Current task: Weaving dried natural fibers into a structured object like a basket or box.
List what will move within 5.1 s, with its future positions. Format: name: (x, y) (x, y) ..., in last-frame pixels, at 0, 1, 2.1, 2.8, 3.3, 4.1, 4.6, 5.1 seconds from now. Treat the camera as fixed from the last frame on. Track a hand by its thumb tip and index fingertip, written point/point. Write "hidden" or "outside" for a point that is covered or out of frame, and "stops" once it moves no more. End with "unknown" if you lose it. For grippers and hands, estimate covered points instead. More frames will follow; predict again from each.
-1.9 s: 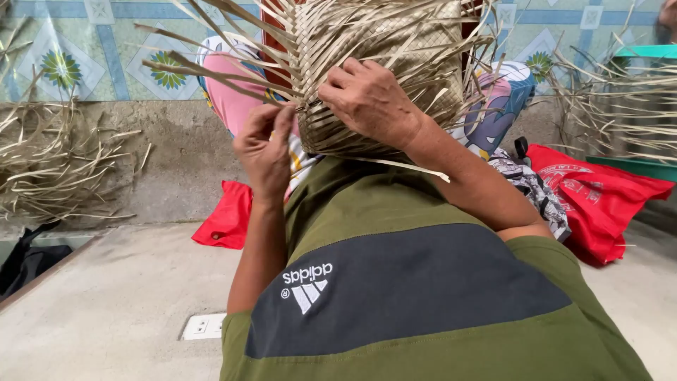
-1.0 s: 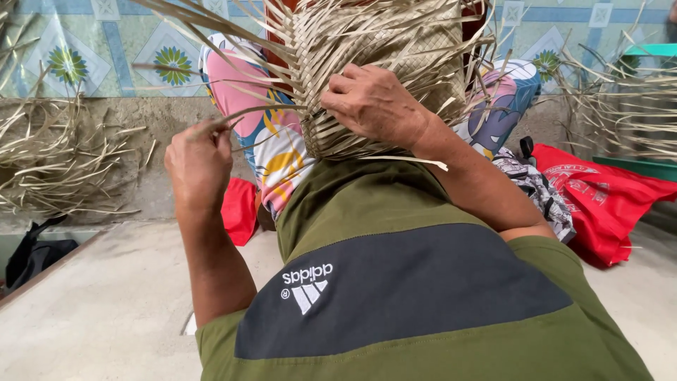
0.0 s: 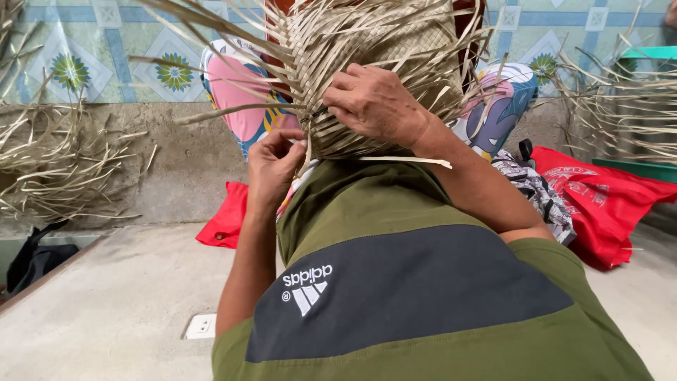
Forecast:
thin black weaving tool: hidden (323, 113) hidden (416, 39) (449, 57) (373, 76) (330, 87) (350, 76)
left hand: (301, 146)/(304, 141) (304, 121)/(298, 113) (311, 120)/(311, 114) (298, 127)/(300, 116) (302, 124)/(297, 108) (312, 118)/(299, 106) (323, 123)/(317, 114) (326, 124)/(325, 119)
right hand: (336, 105)/(334, 102) (339, 107)/(336, 105) (357, 93)/(362, 100) (434, 39)/(425, 39) (436, 65)/(434, 61) (437, 52)/(432, 51) (343, 76)/(340, 70) (344, 86)/(351, 72)

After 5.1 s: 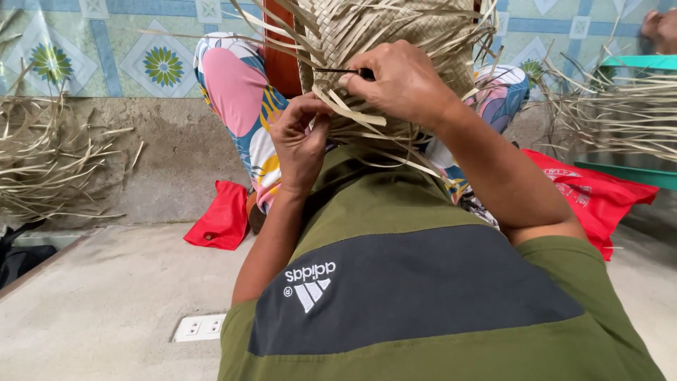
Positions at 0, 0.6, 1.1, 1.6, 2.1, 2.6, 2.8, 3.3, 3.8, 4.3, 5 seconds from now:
woven straw basket: (389, 58) (396, 63) (393, 64) (375, 65) (373, 63) (365, 62) (365, 65) (364, 66) (365, 66) (340, 80) (334, 76)
thin black weaving tool: (353, 72) (344, 98) (342, 101) (318, 109) (322, 102) (300, 110) (303, 109) (312, 107) (307, 118) (315, 125) (313, 118)
left hand: (329, 119)/(329, 113) (326, 113)/(312, 88) (328, 113)/(329, 98) (281, 109)/(298, 128) (298, 116)/(300, 118) (281, 107)/(280, 107) (299, 121)/(292, 117) (302, 124)/(300, 123) (302, 126)/(296, 129) (281, 152)/(273, 145) (272, 141)/(269, 138)
right hand: (348, 81)/(355, 68) (343, 79)/(349, 78) (341, 82)/(340, 81) (324, 99)/(319, 96) (325, 95)/(322, 92) (305, 90)/(304, 85) (312, 102)/(310, 94) (318, 105)/(314, 98) (315, 92)/(319, 95) (302, 135)/(306, 126) (304, 126)/(291, 118)

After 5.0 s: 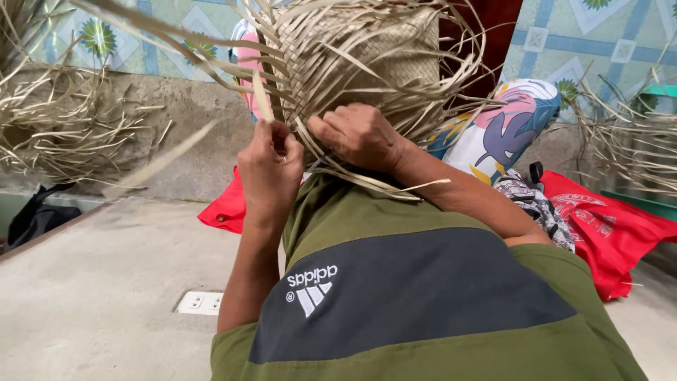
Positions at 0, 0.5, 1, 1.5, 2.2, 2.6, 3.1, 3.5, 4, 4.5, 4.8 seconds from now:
woven straw basket: (358, 79) (361, 81) (366, 83) (367, 82) (368, 83) (379, 77) (382, 80) (380, 84) (385, 86) stops
thin black weaving tool: (331, 120) (330, 115) (367, 81) (370, 83) (361, 83) (324, 108) (339, 101) (351, 95) (369, 86) (369, 85) hidden
left hand: (288, 138)/(286, 135) (279, 122)/(287, 114) (294, 123)/(301, 127) (313, 131)/(310, 120) (295, 101)/(308, 108) (318, 120)/(319, 117) (315, 123)/(320, 127) (304, 112)/(299, 97) (290, 99)/(302, 123) (307, 121)/(315, 108) (312, 120)/(320, 103)
right hand: (322, 127)/(310, 118) (318, 113)/(315, 109) (359, 88)/(354, 84) (361, 91)/(358, 93) (354, 78)/(356, 77) (339, 101)/(335, 99) (423, 20)/(423, 22) (664, 4)/(661, 12) (362, 88)/(356, 86) (360, 88)/(358, 82) (344, 97)/(352, 95)

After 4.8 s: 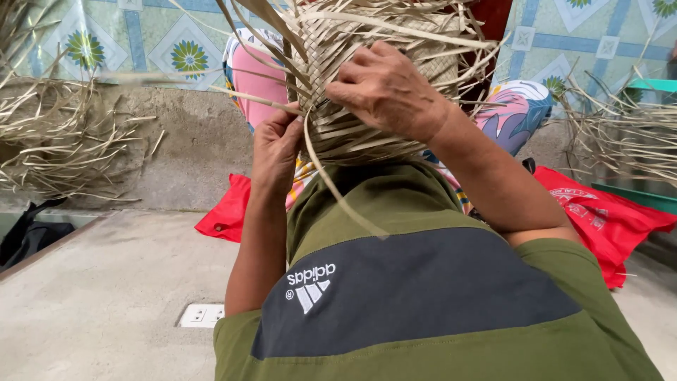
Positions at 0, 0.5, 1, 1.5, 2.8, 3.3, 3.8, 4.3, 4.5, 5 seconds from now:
thin black weaving tool: hidden hidden hidden hidden (339, 99) (387, 76) (320, 110) stops
left hand: (303, 119)/(310, 102) (301, 115)/(284, 99) (199, 104)/(208, 100) (261, 169)/(274, 161) (232, 138)/(237, 130) (292, 141)/(291, 129) (293, 133)/(292, 130) (298, 121)/(293, 120) (301, 115)/(298, 113) (302, 115)/(304, 115)
right hand: (334, 93)/(342, 91) (330, 97)/(326, 88) (323, 99)/(328, 96) (328, 103)/(330, 97) (324, 121)/(311, 125) (328, 116)/(302, 107) (332, 108)/(312, 102) (333, 108)/(315, 100) (333, 106)/(317, 97) (333, 104)/(337, 99)

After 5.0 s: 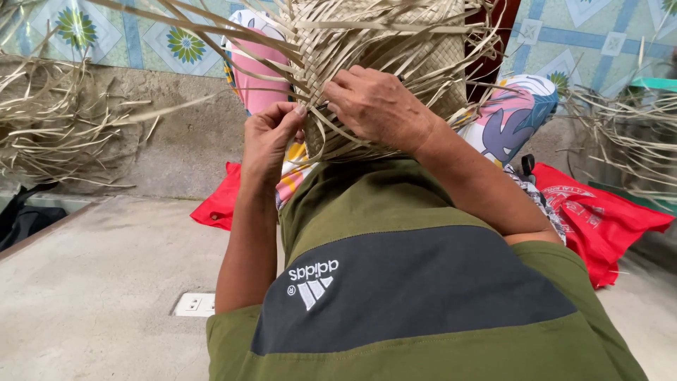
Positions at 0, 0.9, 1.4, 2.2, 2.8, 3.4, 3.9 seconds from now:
thin black weaving tool: (319, 106) (316, 103) (320, 102) (332, 95) hidden hidden (459, 12)
left hand: (301, 112)/(304, 112) (296, 118)/(294, 113) (296, 115)/(297, 112) (313, 110)/(313, 109) (313, 111)/(312, 115) (316, 111)/(318, 116) (309, 115)/(308, 117)
right hand: (334, 103)/(338, 98) (333, 100)/(332, 98) (338, 97)/(333, 93) (349, 90)/(347, 91) (361, 85)/(360, 89) (369, 70)/(372, 82) (476, 15)/(475, 16)

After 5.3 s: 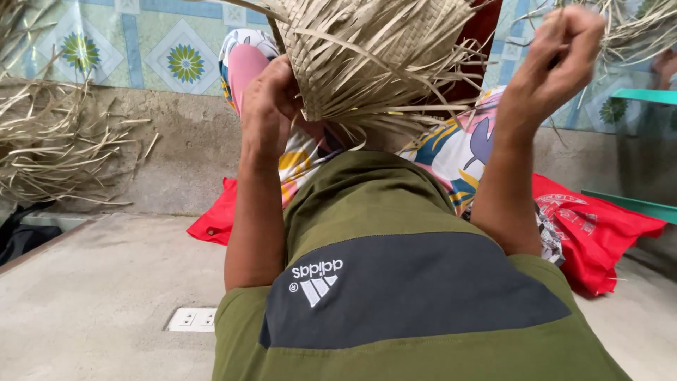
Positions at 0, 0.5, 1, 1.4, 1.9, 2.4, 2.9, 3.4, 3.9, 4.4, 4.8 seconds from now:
woven straw basket: (376, 53) (368, 54) (373, 58) (375, 76) (376, 74) (377, 76) (377, 68) stops
thin black weaving tool: (555, 58) (356, 89) (355, 137) (387, 106) (427, 68) (328, 97) (345, 82) (336, 88) (327, 95) (318, 101) hidden
left hand: (284, 67)/(301, 76) (303, 95)/(301, 94) (317, 100)/(296, 62) (297, 88)/(312, 83) (301, 93)/(315, 105) (306, 92)/(323, 94) (283, 100)/(283, 95) (239, 102)/(245, 101) (215, 109)/(230, 89) (295, 114)/(299, 115) (254, 144)/(255, 148)
right hand: (559, 28)/(550, 28) (345, 87)/(350, 84) (344, 138)/(338, 131) (350, 115)/(329, 99) (349, 84)/(360, 87) (338, 94)/(339, 90) (339, 88)/(327, 80) (338, 94)/(323, 91) (334, 96)/(329, 92) (333, 95)/(332, 93) (336, 96)/(334, 95)

